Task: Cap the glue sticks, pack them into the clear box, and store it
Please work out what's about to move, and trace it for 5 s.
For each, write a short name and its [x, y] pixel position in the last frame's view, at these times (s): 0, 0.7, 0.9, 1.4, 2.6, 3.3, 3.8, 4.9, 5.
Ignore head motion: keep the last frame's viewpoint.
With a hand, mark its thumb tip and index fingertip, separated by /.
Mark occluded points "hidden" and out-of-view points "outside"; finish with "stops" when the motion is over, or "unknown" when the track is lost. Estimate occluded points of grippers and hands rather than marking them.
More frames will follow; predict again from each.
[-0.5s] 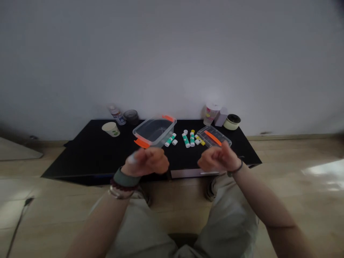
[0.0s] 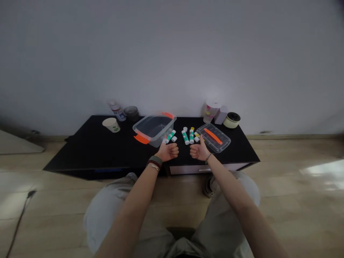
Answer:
green and white glue stick: [185, 137] [185, 137] [185, 137] [185, 138] hidden [169, 145] [172, 143] [178, 151] [178, 151]
white glue stick cap: [174, 139] [174, 139] [174, 139] [174, 139] hidden [177, 142] [180, 134] [184, 142] [183, 142]
left hand: [166, 135]/[168, 148] [167, 133]/[168, 146] [175, 135]/[172, 148] [176, 152]/[173, 154] unknown
right hand: [201, 134]/[198, 148] [198, 134]/[197, 147] [193, 135]/[194, 148] [187, 140]/[190, 141] [175, 145]/[176, 147] [179, 144]/[177, 139] [179, 132]/[179, 133] [181, 137]/[184, 141] [181, 136]/[184, 141]

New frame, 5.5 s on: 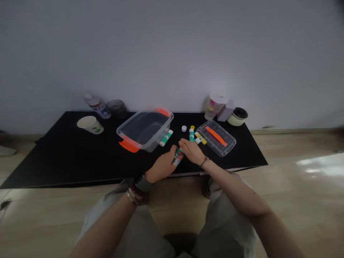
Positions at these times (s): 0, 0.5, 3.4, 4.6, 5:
green and white glue stick: [177, 155] [180, 161] hidden [141, 141] [141, 141]
left hand: [182, 157]/[179, 155] [185, 161]/[184, 160] unknown
right hand: [180, 142]/[182, 149] [181, 148]/[182, 155] [181, 145]/[185, 141] [185, 142]/[191, 143] [187, 143]/[192, 146]

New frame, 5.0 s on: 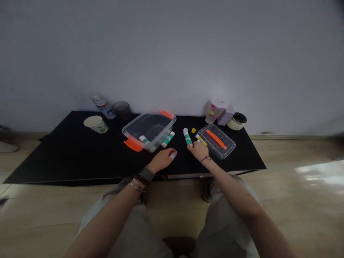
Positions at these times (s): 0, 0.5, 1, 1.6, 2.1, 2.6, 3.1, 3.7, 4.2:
green and white glue stick: [188, 139] [174, 150] [176, 151] [179, 153] [176, 161] [183, 154] [181, 152] [180, 155] [178, 160]
left hand: [177, 153]/[177, 153] [180, 148]/[177, 149] [179, 155]/[177, 153] [182, 157]/[180, 157] [185, 154]/[186, 160] [189, 152]/[185, 159] [184, 155]/[181, 153] [187, 152]/[186, 157] [185, 151]/[184, 158]
right hand: [188, 145]/[193, 148] [192, 145]/[192, 144] [191, 148]/[192, 144] [185, 154]/[183, 146] [185, 148]/[186, 147] [186, 140]/[190, 147] [185, 140]/[184, 147] [183, 143]/[186, 150] [180, 143]/[183, 149]

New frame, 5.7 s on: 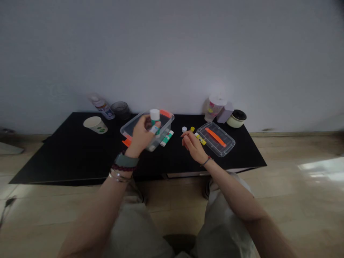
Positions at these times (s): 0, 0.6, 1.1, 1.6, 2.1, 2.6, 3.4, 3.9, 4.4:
green and white glue stick: [154, 125] [151, 132] [149, 136] [146, 138] stops
green and white glue stick: [167, 138] [167, 138] [167, 138] [167, 138] [173, 136] [174, 141] [171, 147] [175, 151] [175, 154]
white glue stick cap: [155, 114] [149, 126] [147, 129] [145, 132] [143, 136] stops
white glue stick cap: [184, 129] [184, 129] [184, 129] [184, 129] [184, 129] [184, 129] [182, 134] [186, 139] [185, 142]
left hand: [158, 124]/[155, 117] [155, 132]/[152, 126] [151, 136]/[147, 133] [155, 126]/[153, 125] [172, 143]/[173, 135] [175, 144]/[174, 140] [176, 142]/[175, 146] [179, 147]/[179, 152] [179, 148]/[184, 155]
right hand: [184, 137]/[181, 138] [181, 140]/[180, 143] [182, 138]/[181, 142] [184, 138]/[183, 142] [201, 124]/[197, 133] [191, 132]/[191, 130] [182, 137]/[182, 133] [184, 144]/[183, 136] [183, 140]/[183, 140]

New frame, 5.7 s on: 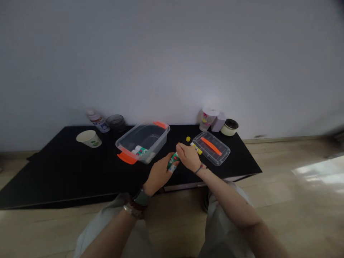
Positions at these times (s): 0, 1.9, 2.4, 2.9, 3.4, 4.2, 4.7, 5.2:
green and white glue stick: [173, 161] [150, 138] [148, 145] stops
yellow glue stick: [197, 149] [197, 149] [197, 149] [197, 149] [194, 146] [172, 156] stops
white glue stick cap: hidden [145, 130] [144, 134] [143, 139] [142, 144] stops
yellow glue stick cap: [188, 138] [188, 138] [188, 138] [188, 138] [188, 138] [188, 138] [185, 139] [181, 140]
left hand: [179, 163]/[177, 159] [151, 135]/[145, 128] [153, 142]/[145, 141] [153, 145]/[151, 144] [171, 160]/[171, 160] [175, 156]/[175, 159] stops
right hand: [176, 147]/[178, 154] [182, 148]/[182, 149] [185, 151]/[186, 152] [197, 144]/[199, 144] [195, 149]/[198, 147] [175, 159]/[173, 160] [189, 141]/[185, 138] [181, 139]/[178, 137]

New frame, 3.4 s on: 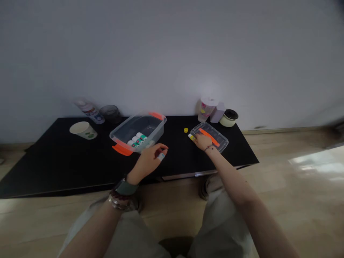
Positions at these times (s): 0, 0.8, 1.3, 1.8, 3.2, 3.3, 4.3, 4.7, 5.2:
yellow glue stick: [192, 138] [168, 148] [167, 148] [166, 149] [167, 156] [167, 156] [167, 156] [167, 160] [162, 148]
yellow glue stick cap: [186, 130] [186, 130] [182, 131] [178, 131] [175, 148] [173, 149] [171, 150] [175, 151] [168, 139]
left hand: [167, 151]/[168, 151] [172, 147]/[172, 150] [173, 149]/[170, 150] [172, 149]/[170, 150] [173, 153]/[174, 159] [173, 153]/[173, 159] [172, 156]/[172, 155] [173, 153]/[174, 161] [167, 146]/[169, 152]
right hand: [193, 140]/[196, 138] [172, 150]/[170, 151] [187, 133]/[183, 129] [177, 130]/[175, 128] [172, 141]/[176, 147] [172, 141]/[176, 147] [173, 141]/[168, 140] [173, 142]/[168, 139] [168, 141]/[170, 142]

